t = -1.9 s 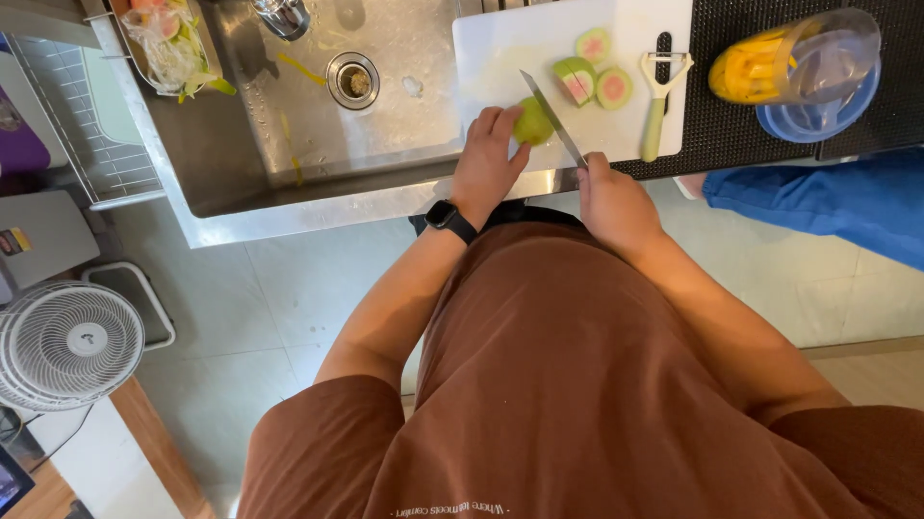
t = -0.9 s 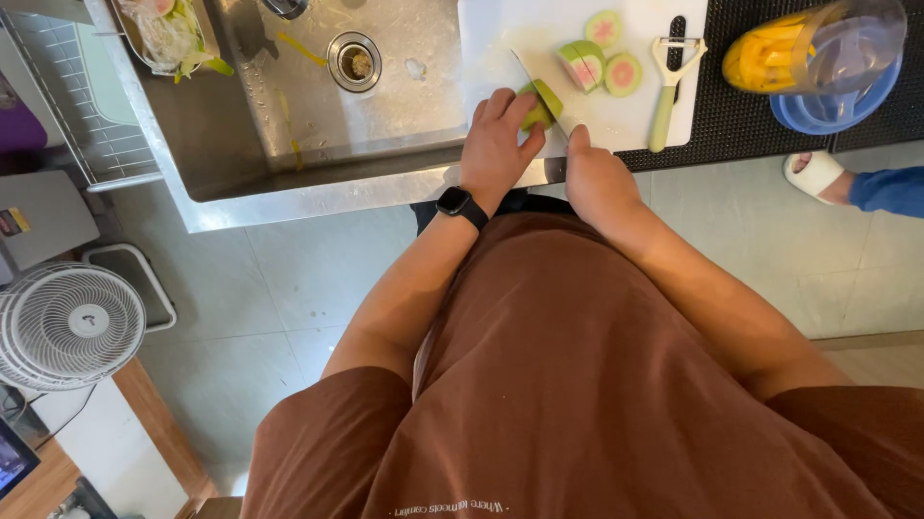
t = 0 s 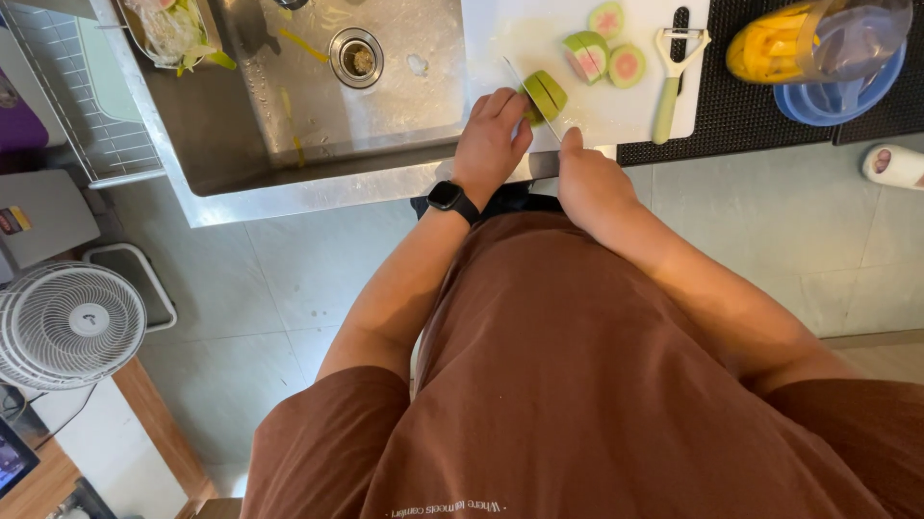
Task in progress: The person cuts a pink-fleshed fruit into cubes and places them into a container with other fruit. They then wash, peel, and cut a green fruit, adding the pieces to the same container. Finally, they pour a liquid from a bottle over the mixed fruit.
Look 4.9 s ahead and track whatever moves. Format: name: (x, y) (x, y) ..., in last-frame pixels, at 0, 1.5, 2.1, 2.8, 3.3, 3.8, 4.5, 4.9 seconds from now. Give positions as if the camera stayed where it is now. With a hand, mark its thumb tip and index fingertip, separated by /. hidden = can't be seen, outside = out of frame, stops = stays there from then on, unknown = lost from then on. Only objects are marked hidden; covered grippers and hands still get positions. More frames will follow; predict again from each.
steel kitchen knife with wooden handle: (543, 115) (575, 126) (562, 126) (546, 99) (542, 125) (539, 125) (543, 120) (613, 104)
left hand: (520, 123)/(529, 110) (534, 133)/(527, 86) (539, 134)/(530, 91) (537, 135)/(527, 93) (518, 131)/(522, 129) (518, 127)/(523, 120) (525, 128)/(523, 131) (557, 143)/(562, 87)
right hand: (581, 178)/(574, 159) (595, 177)/(603, 180) (582, 175)/(593, 180) (563, 145)/(572, 149) (566, 173)/(576, 177) (573, 186)/(571, 175) (564, 162)/(571, 155) (624, 164)/(638, 170)

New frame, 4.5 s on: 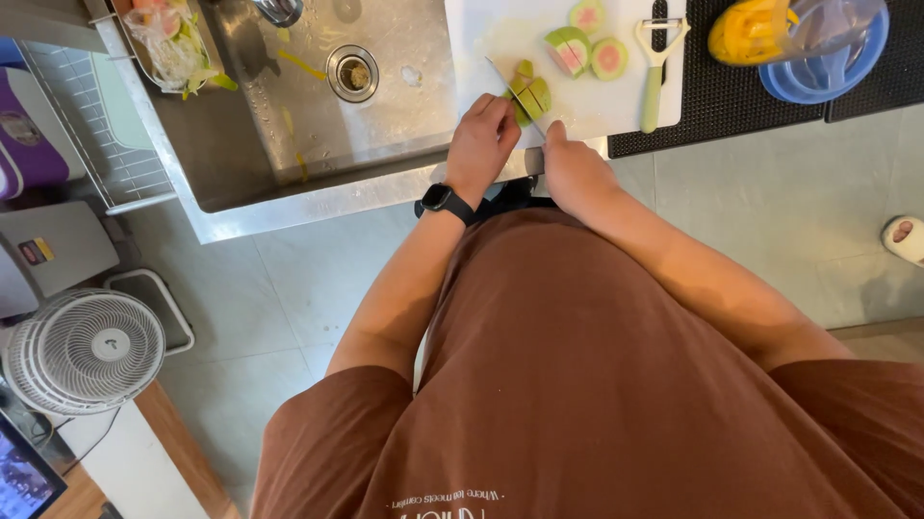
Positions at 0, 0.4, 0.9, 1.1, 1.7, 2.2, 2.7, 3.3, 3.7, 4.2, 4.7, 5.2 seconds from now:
steel kitchen knife with wooden handle: (525, 112) (591, 90) (637, 104) (643, 97) (648, 102) (648, 117) (456, 40) (26, 286) outside outside outside (15, 200)
green guava half: (528, 98) (531, 94) (537, 94) (528, 93) outside hidden hidden hidden hidden hidden hidden hidden
small green guava chunk: hidden hidden hidden hidden hidden outside (276, 88) outside outside outside outside outside
left hand: (509, 121)/(507, 125) (543, 135)/(542, 79) (544, 115)/(542, 85) (541, 106)/(536, 78) outside outside (281, 99)/(266, 66) outside outside outside outside outside
right hand: (549, 151)/(556, 145) (606, 148)/(621, 153) (644, 158)/(656, 168) (650, 153)/(662, 164) (655, 158)/(668, 161) (650, 171)/(662, 172) (492, 67)/(506, 122) (90, 292)/outside (64, 282)/outside (31, 263)/outside outside (68, 236)/outside

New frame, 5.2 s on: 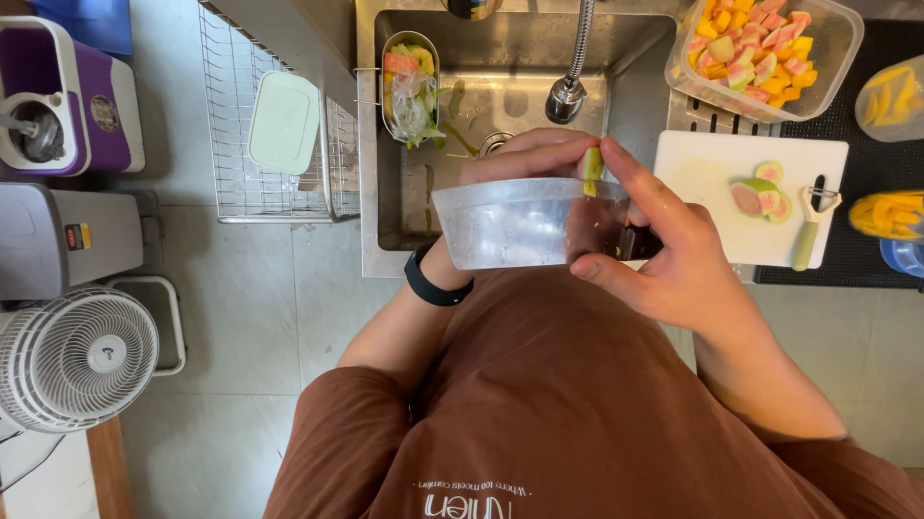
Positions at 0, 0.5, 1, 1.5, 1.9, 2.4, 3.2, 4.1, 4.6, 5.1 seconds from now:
steel kitchen knife with wooden handle: (556, 222) (556, 216) (547, 203) (534, 164) (456, 105) (350, 115) (417, 197) (413, 190) (394, 98) (409, 79)
small green guava chunk: (591, 167) (594, 163) (589, 155) (500, 149) (442, 145) (385, 164) (430, 149) (448, 156) (394, 171) (439, 180)
left hand: (579, 205)/(590, 146) (578, 194)/(593, 144) (578, 183)/(585, 134) (550, 188)/(555, 192) (439, 166)/(425, 126) (383, 185)/(368, 156) (428, 174)/(415, 140) (445, 184)/(425, 146) (396, 188)/(382, 159) (438, 186)/(434, 170)
right hand: (573, 260)/(609, 145) (575, 254)/(605, 140) (566, 248)/(605, 141) (560, 222)/(591, 131) (510, 159)/(512, 63) (392, 137)/(377, 54) (460, 223)/(432, 143) (461, 225)/(436, 138) (409, 103)/(403, 49) (467, 116)/(446, 78)

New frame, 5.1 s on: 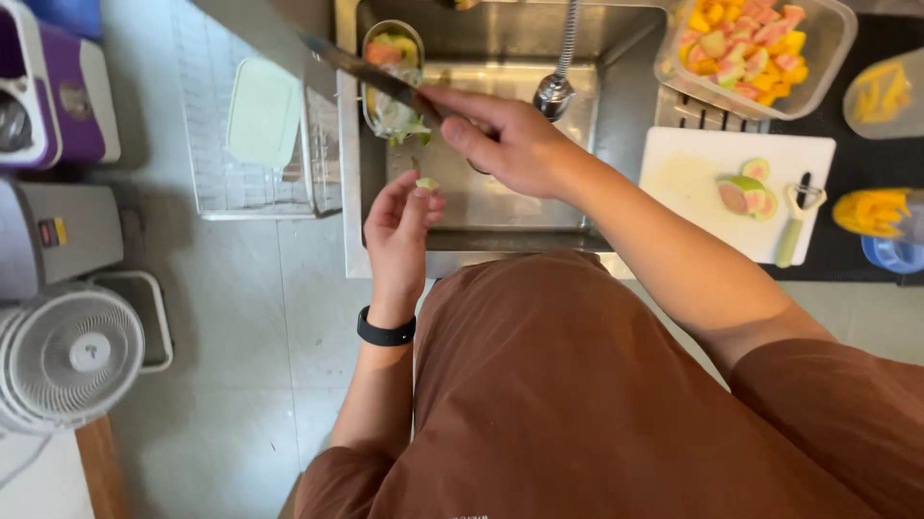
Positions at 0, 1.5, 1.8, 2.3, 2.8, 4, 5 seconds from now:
steel kitchen knife with wooden handle: (393, 88) (829, 252) (802, 252) (735, 226) (723, 220) (728, 218) (719, 224)
pink-fleshed guava half: (735, 198) (783, 194) (715, 204) (702, 215) (697, 215) (711, 218) (709, 211)
left hand: (425, 192)/(421, 176) (775, 211)/(781, 181) (728, 204)/(703, 191) (691, 240)/(682, 196) (687, 238)/(679, 198) (688, 232)/(683, 204) (682, 220)/(676, 214)
right hand: (454, 127)/(431, 85) (849, 301)/(835, 279) (808, 297)/(806, 275) (754, 268)/(749, 258) (746, 268)/(744, 259) (743, 255)/(752, 263) (745, 267)/(743, 263)

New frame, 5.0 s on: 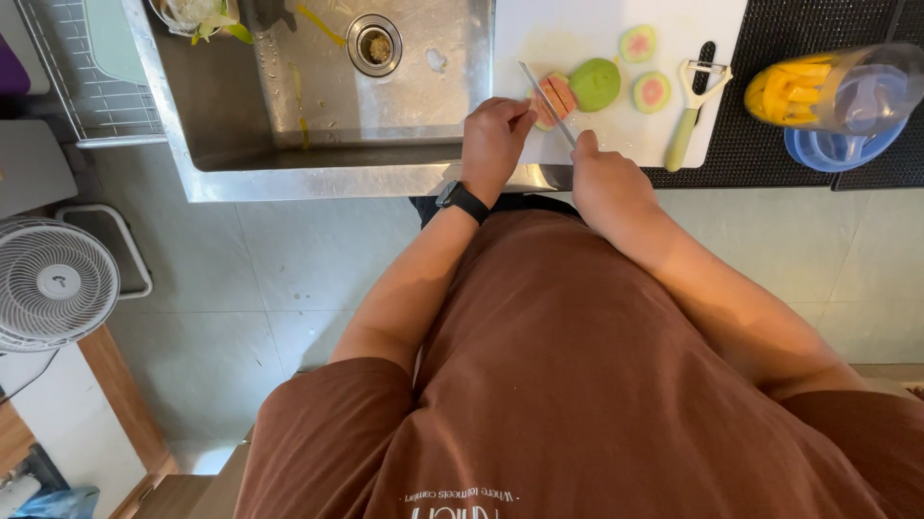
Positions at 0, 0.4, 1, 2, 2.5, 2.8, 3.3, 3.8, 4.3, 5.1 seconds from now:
steel kitchen knife with wooden handle: (554, 114) (549, 109) (542, 88) (669, 113) (668, 129) (629, 144) (578, 153) (564, 140) (558, 131) (546, 134)
pink-fleshed guava half: (552, 98) (550, 96) (550, 89) (548, 103) (565, 90) (549, 115) (538, 124) (544, 119) (543, 116) (545, 109)
left hand: (532, 113)/(528, 106) (531, 111)/(526, 122) (532, 111)/(526, 103) (239, 2)/(188, 18) (525, 109)/(570, 71) (520, 127)/(541, 96) (532, 144)/(526, 105) (536, 139)/(526, 108) (532, 137)/(531, 109) (521, 134)/(527, 126)
right hand: (582, 167)/(587, 163) (591, 177)/(585, 157) (570, 142)/(578, 109) (668, 155)/(679, 179) (665, 170)/(678, 192) (644, 194)/(656, 196) (597, 202)/(606, 198) (587, 187)/(594, 194) (579, 181)/(588, 185) (571, 184)/(577, 187)

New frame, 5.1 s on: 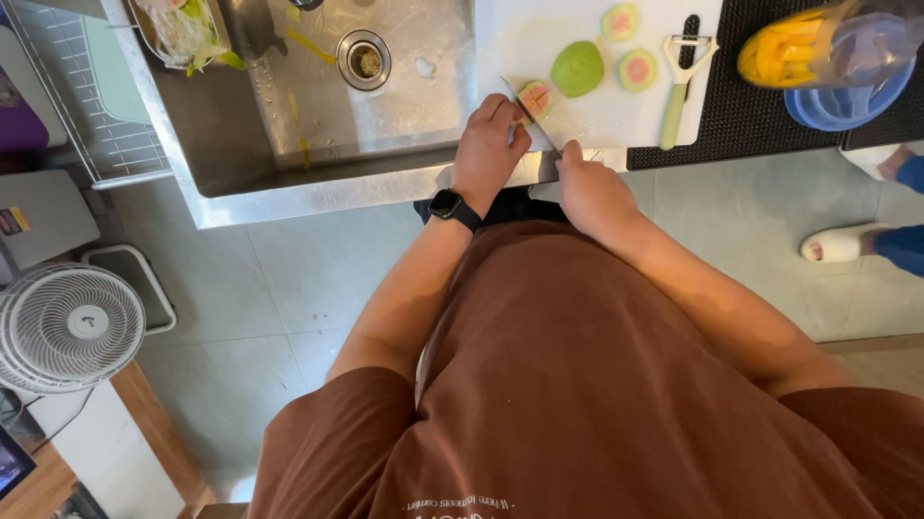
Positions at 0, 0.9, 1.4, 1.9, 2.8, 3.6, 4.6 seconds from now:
steel kitchen knife with wooden handle: (536, 125) (674, 125) (646, 134) (587, 124) (573, 129) (593, 110) (588, 123)
pink-fleshed guava half: (531, 101) outside hidden hidden hidden hidden hidden
green guava half: (577, 69) (577, 69) (574, 102) (567, 107) stops
left hand: (511, 129)/(517, 120) outside (571, 123)/(576, 76) (554, 133)/(559, 105) (549, 135)/(551, 121) (534, 130)/(558, 101) (563, 130)/(554, 98)
right hand: (566, 173)/(573, 175) (679, 181)/(687, 191) (660, 191)/(668, 197) (609, 176)/(620, 177) (593, 170)/(605, 175) (611, 163)/(624, 165) (604, 172)/(618, 178)

